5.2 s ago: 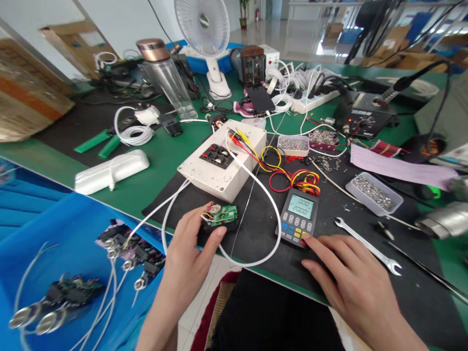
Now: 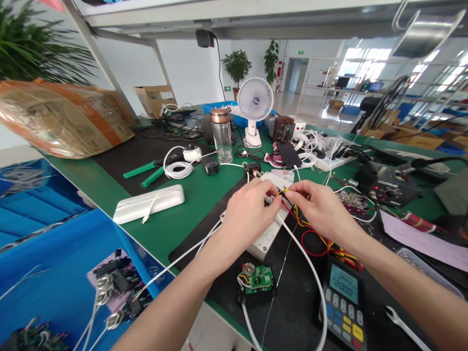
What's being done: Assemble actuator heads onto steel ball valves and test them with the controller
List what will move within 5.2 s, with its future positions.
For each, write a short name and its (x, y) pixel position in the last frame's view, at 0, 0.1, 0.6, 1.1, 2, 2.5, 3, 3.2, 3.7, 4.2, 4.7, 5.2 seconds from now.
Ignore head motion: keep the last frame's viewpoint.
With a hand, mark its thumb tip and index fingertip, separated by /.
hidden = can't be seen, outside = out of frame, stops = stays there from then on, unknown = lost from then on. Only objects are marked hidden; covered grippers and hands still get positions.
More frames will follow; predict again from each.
yellow alligator clip lead: (287, 194) (287, 195) (311, 190) (300, 195) (307, 194) (315, 196) (310, 203) (310, 203) (310, 200) (312, 191) (296, 187) (297, 188)
red alligator clip lead: (282, 198) (282, 198) (282, 198) (281, 197) (290, 198) (292, 193) (286, 198) (286, 198) (285, 199) (291, 200) stops
black alligator clip lead: (286, 200) (286, 200) (286, 200) (285, 196) (284, 197) (280, 193) (278, 191) (278, 191) (278, 191) (278, 191) (280, 194) (283, 197)
left hand: (277, 198)/(277, 200) (275, 198)/(276, 201) (274, 199)/(277, 197) (274, 198)/(275, 196) (273, 197)/(274, 195) (277, 201)/(283, 186) (281, 199)/(283, 198) (280, 198)/(283, 195) (282, 200)/(284, 195) (271, 194)/(273, 199) (274, 195)/(276, 191) (273, 194)/(277, 188)
right hand: (287, 193)/(286, 198) (289, 194)/(289, 198) (288, 194)/(291, 193) (285, 200)/(288, 207) (285, 197)/(295, 207) (289, 198)/(289, 198) (287, 202)/(282, 202) (288, 202)/(283, 201) (287, 202)/(285, 200) (300, 190)/(292, 189) (281, 188)/(276, 193) (284, 190)/(277, 194)

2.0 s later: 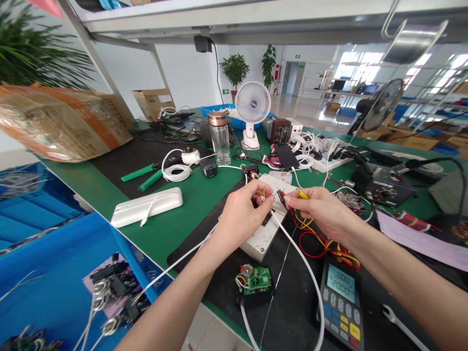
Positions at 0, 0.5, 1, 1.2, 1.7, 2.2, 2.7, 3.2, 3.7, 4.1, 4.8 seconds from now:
yellow alligator clip lead: (303, 195) (310, 197) (306, 204) (306, 204) (306, 201) (308, 192) (292, 189) (294, 189) (294, 189) (293, 189) (298, 184)
black alligator clip lead: (282, 198) (277, 195) (275, 193) (275, 193) (275, 193) (275, 193) (277, 195) (280, 198) (280, 197) (280, 197) (284, 189)
left hand: (270, 199)/(271, 197) (274, 202)/(280, 187) (278, 201)/(280, 199) (278, 200)/(281, 196) (279, 201)/(281, 196) (269, 195)/(271, 201) (271, 197)/(273, 192) (271, 196)/(275, 190) (273, 197)/(278, 192) (273, 196)/(272, 194) (270, 201)/(270, 200)
right hand: (282, 198)/(292, 208) (286, 199)/(286, 199) (284, 203)/(280, 203) (285, 203)/(280, 203) (284, 203)/(282, 201) (297, 191)/(289, 191) (278, 189)/(273, 195) (281, 191)/(275, 196) (281, 191)/(276, 197) (281, 191)/(280, 200) (285, 183)/(287, 196)

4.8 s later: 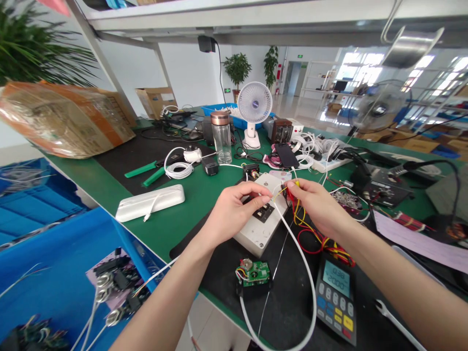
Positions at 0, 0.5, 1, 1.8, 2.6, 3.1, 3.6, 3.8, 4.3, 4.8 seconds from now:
black actuator head with green circuit board and white cable: (254, 274) (254, 274) (254, 274) (254, 274) (254, 274) (254, 274) (254, 274) (254, 274) (256, 273) (251, 326)
yellow alligator clip lead: (297, 183) (304, 186) (296, 202) (286, 203) (284, 195) stops
left hand: (270, 198)/(270, 198) (276, 204)/(281, 204) (277, 204)/(279, 205) (275, 203)/(278, 205) (266, 193)/(268, 187) (258, 188)/(255, 179) (228, 319)/(219, 289) (226, 315)/(216, 294) (256, 291)/(240, 255) outside/(233, 308)
right hand: (284, 182)/(286, 195) (294, 188)/(289, 180) (286, 210)/(291, 205) (286, 208)/(286, 212) (297, 201)/(297, 197) (366, 298)/(354, 282) outside/(354, 325) outside/(365, 329) outside/(377, 331) outside/(390, 340)

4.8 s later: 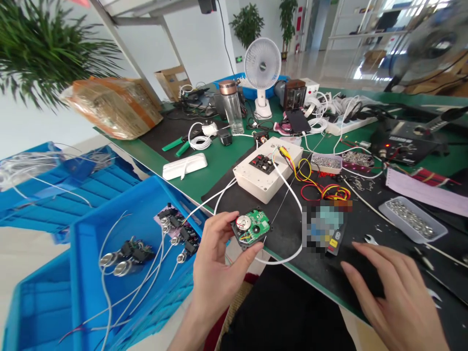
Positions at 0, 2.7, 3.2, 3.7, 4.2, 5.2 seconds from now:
black actuator head with green circuit board and white cable: (251, 228) hidden (265, 280) (275, 290) (270, 294) (260, 302)
steel ball valve: hidden outside (410, 304) (322, 301) (303, 311) (294, 325)
right hand: (351, 271)/(358, 249) outside (408, 320)/(411, 287) (329, 325)/(331, 290) (295, 345)/(315, 284) outside/(289, 300)

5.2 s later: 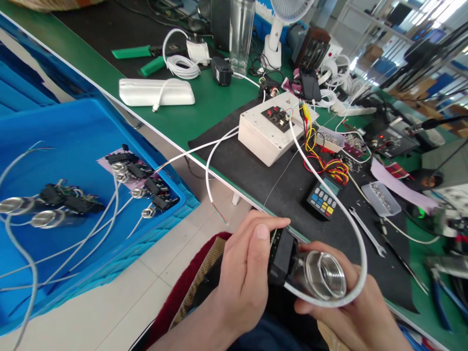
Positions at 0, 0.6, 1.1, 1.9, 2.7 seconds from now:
black actuator head with green circuit board and white cable: (282, 256) (283, 255) (277, 241) (284, 248) (283, 253)
steel ball valve: (322, 275) (320, 275) (317, 268) (331, 268) (330, 275)
left hand: (262, 232)/(291, 226) (265, 226)/(290, 226) (253, 200)/(287, 221) (262, 213)/(295, 224) (258, 216)/(294, 228)
right hand: (293, 305)/(301, 255) (294, 296)/(302, 252) (294, 289)/(303, 242) (312, 260)/(307, 247) (309, 271)/(306, 250)

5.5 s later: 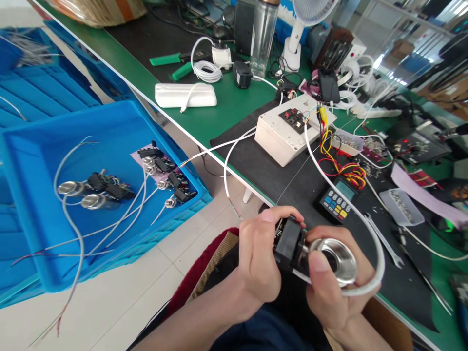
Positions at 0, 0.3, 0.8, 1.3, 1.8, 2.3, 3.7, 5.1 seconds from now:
black actuator head with green circuit board and white cable: (289, 242) (288, 241) (288, 240) (288, 239) (288, 235) (286, 237) (308, 274) (324, 275)
steel ball valve: (333, 262) (335, 262) (334, 260) (335, 261) (331, 256) (328, 255) (325, 250) (315, 247)
right hand: (311, 254)/(311, 245) (309, 253)/(313, 238) (316, 250)/(314, 237) (311, 248)/(311, 235) (308, 243)/(307, 234) (308, 252)/(308, 239) (326, 266)/(311, 224) (400, 205)/(400, 205)

